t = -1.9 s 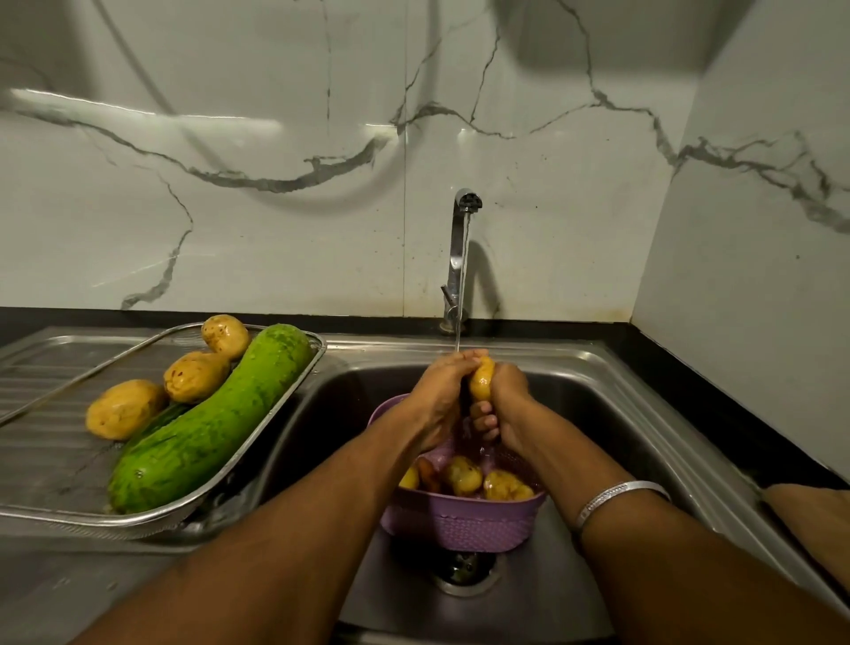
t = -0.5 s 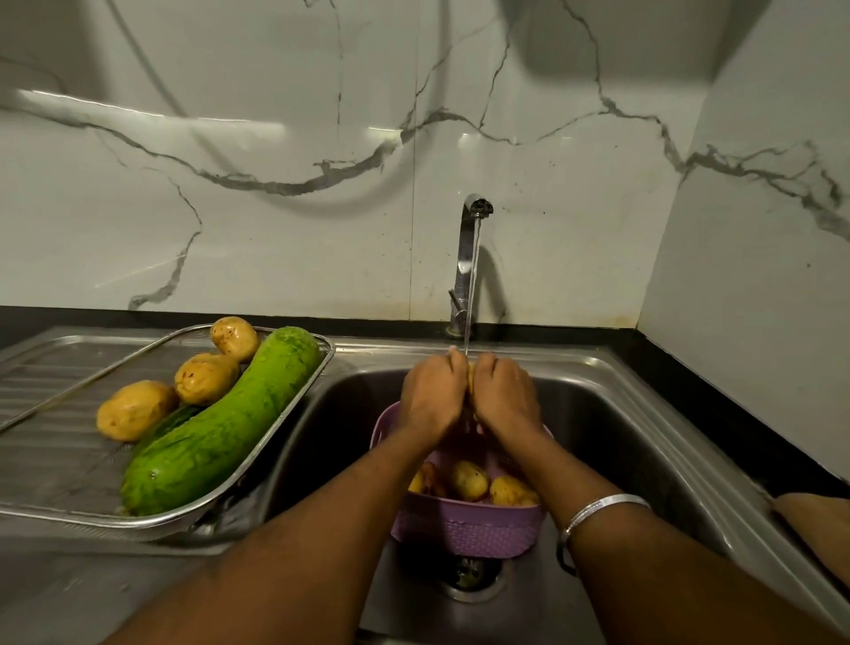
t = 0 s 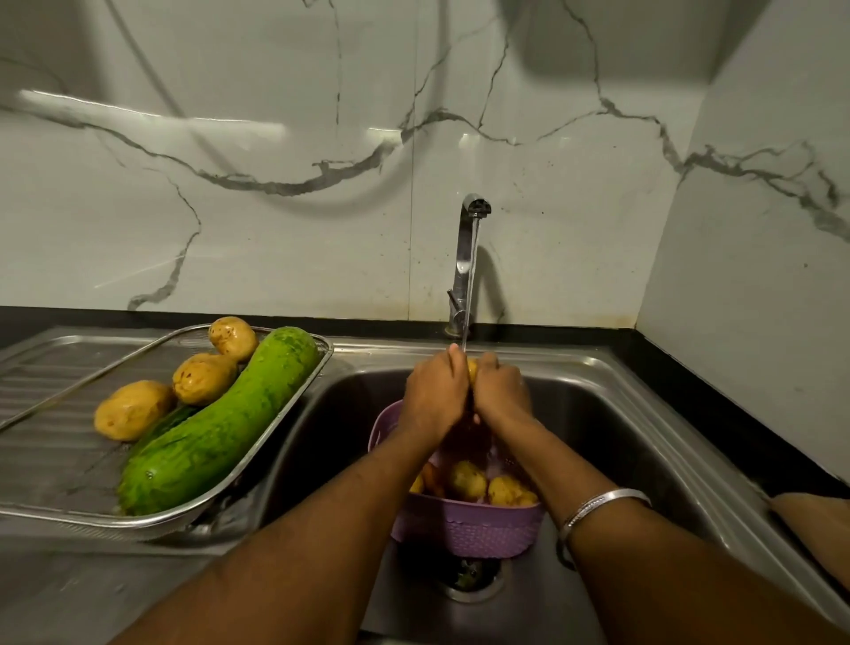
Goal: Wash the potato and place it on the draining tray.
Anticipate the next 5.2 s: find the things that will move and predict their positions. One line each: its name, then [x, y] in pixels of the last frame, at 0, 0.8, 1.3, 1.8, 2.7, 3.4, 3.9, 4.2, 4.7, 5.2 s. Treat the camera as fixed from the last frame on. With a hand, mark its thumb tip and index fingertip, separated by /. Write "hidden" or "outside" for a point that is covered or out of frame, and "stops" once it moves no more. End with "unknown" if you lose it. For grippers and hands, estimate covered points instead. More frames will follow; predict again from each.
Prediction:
yellow potato: [471, 371] [477, 379] [451, 373] [483, 368] [474, 382] [453, 367] [473, 383] [475, 387] [477, 384] [491, 333]
left hand: [457, 345]/[465, 379] [463, 350]/[471, 366] [440, 361]/[469, 394] [482, 353]/[480, 354] [479, 360]/[459, 390] [442, 343]/[448, 372] [454, 355]/[471, 370] [461, 367]/[471, 376] [461, 353]/[467, 383] [472, 319]/[488, 335]
right hand: [492, 351]/[472, 386] [483, 357]/[467, 396] [467, 347]/[460, 378] [493, 353]/[471, 388] [495, 357]/[474, 384] [463, 348]/[448, 380] [480, 380]/[462, 406] [496, 364]/[481, 385] [501, 356]/[488, 392] [523, 317]/[499, 340]

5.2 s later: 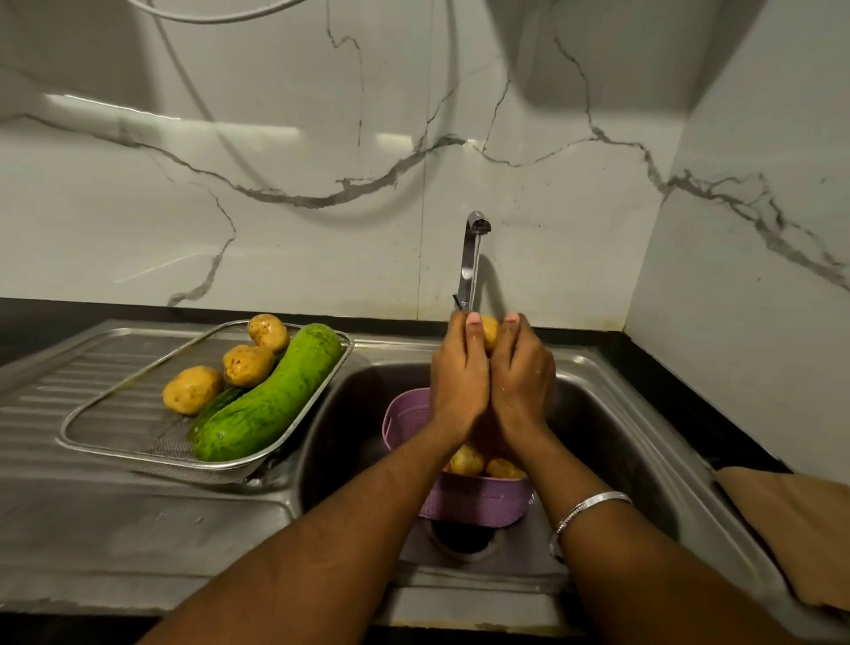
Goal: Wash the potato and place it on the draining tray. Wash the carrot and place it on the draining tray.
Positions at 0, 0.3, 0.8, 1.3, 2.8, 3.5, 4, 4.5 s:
yellow potato: [489, 332] [470, 383] [463, 358] [256, 315] [217, 346] stops
small orange carrot: [435, 458] [435, 458] [435, 458] [435, 458] hidden hidden hidden [470, 383]
left hand: [473, 320]/[486, 334] [490, 379]/[480, 392] [478, 384]/[457, 337] [263, 341]/[257, 305] [465, 464]/[451, 452] [442, 466]/[436, 461] [463, 486]/[467, 465] [461, 352]/[462, 381]
right hand: [515, 319]/[495, 338] [495, 379]/[481, 408] [470, 434]/[480, 438] [472, 432]/[481, 436] [469, 462]/[472, 462] [468, 458]/[468, 456] [469, 461]/[466, 465] [479, 369]/[466, 386]

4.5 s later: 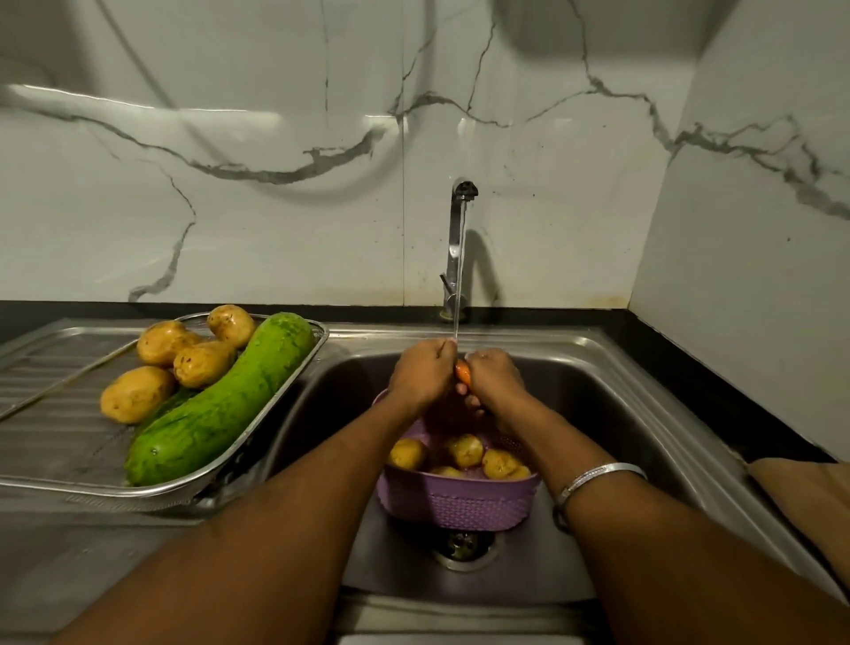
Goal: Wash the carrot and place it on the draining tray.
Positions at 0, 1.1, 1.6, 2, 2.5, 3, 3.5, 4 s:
small orange carrot: [462, 372] [458, 369] [466, 371] [451, 360] [463, 353] [454, 340] [453, 352] [452, 338]
left hand: [451, 338]/[454, 370] [448, 349]/[463, 369] [464, 368]/[475, 380] [441, 335]/[452, 355] [450, 325]/[475, 353] [452, 329]/[470, 334] [445, 330]/[471, 350] [443, 321]/[473, 334]
right hand: [472, 356]/[457, 376] [475, 345]/[470, 352] [483, 351]/[479, 355] [456, 346]/[452, 361] [473, 335]/[452, 365] [456, 335]/[442, 354] [451, 335]/[441, 351] [449, 327]/[438, 338]

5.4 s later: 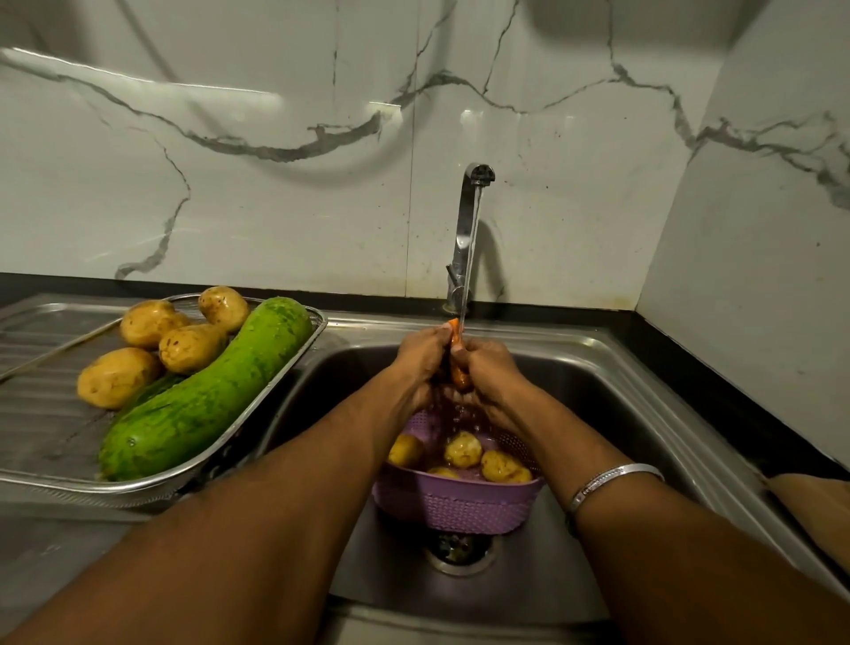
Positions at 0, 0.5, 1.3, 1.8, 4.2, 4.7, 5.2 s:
small orange carrot: [457, 355] [460, 357] hidden hidden hidden hidden [473, 379]
left hand: [450, 329]/[469, 336] [454, 322]/[468, 343] [449, 319]/[470, 343] [445, 332]/[467, 343] [448, 328]/[459, 341] [444, 320]/[462, 328] [468, 335]/[487, 353]
right hand: [453, 350]/[439, 352] [463, 345]/[444, 350] [463, 329]/[446, 364] [459, 336]/[443, 351] [456, 365]/[459, 354] unknown

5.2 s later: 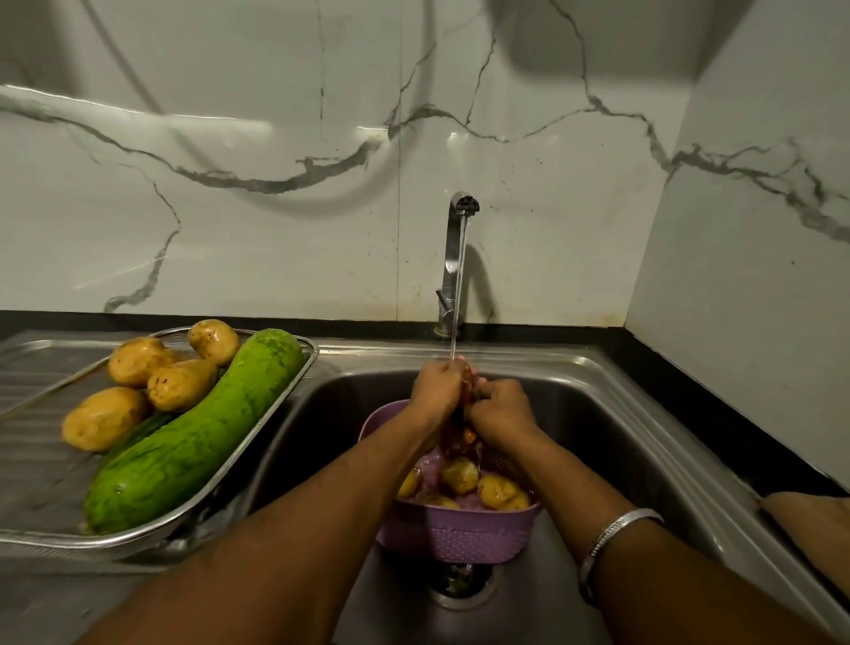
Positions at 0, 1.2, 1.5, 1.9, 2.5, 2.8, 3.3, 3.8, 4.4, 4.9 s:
small orange carrot: [466, 403] [450, 380] [452, 375] [455, 370] [459, 362] [456, 371] [451, 393] [465, 379] [452, 380] [458, 392]
left hand: [459, 359]/[479, 376] [439, 344]/[462, 368] [458, 350]/[487, 360] [444, 360]/[469, 355] [439, 333]/[474, 353] [434, 343]/[467, 361] [432, 352]/[462, 360] [438, 343]/[472, 369] [430, 335]/[469, 372] [434, 350]/[470, 384]
right hand: [470, 418]/[461, 415] [443, 398]/[437, 394] [468, 337]/[458, 379] [457, 367]/[446, 362] [457, 359]/[442, 368] [453, 354]/[444, 358] [443, 370]/[427, 373] [446, 368]/[456, 369] [443, 379]/[436, 369] [449, 391]/[444, 387]

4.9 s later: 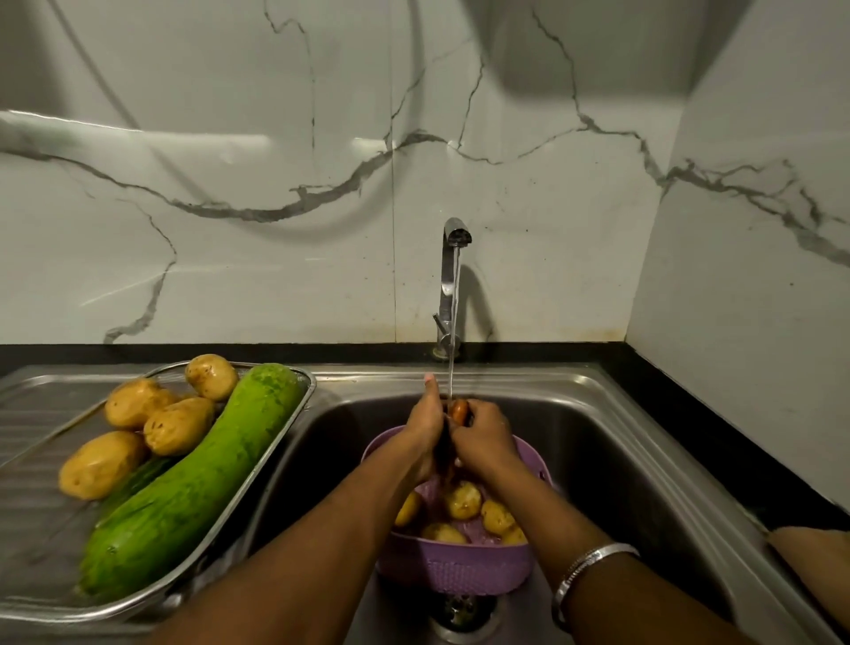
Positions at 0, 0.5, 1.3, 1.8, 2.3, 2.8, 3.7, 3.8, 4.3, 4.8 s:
small orange carrot: [458, 418] hidden hidden hidden hidden [459, 390] [456, 412] [456, 415] [454, 429] [322, 349]
left hand: [433, 376]/[470, 408] [435, 379]/[470, 406] [423, 360]/[475, 387] [446, 373]/[472, 388] [452, 373]/[468, 383] [447, 364]/[460, 380] [432, 369]/[453, 385] [439, 364]/[457, 372] [460, 430]/[451, 430] [342, 361]/[318, 363]
right hand: [449, 417]/[444, 413] [438, 432]/[425, 410] [454, 379]/[446, 379] [463, 381]/[464, 375] [444, 401]/[439, 387] [443, 382]/[456, 384] [445, 379]/[436, 383] [449, 376]/[439, 381] [495, 387]/[474, 411] [466, 416]/[461, 429]

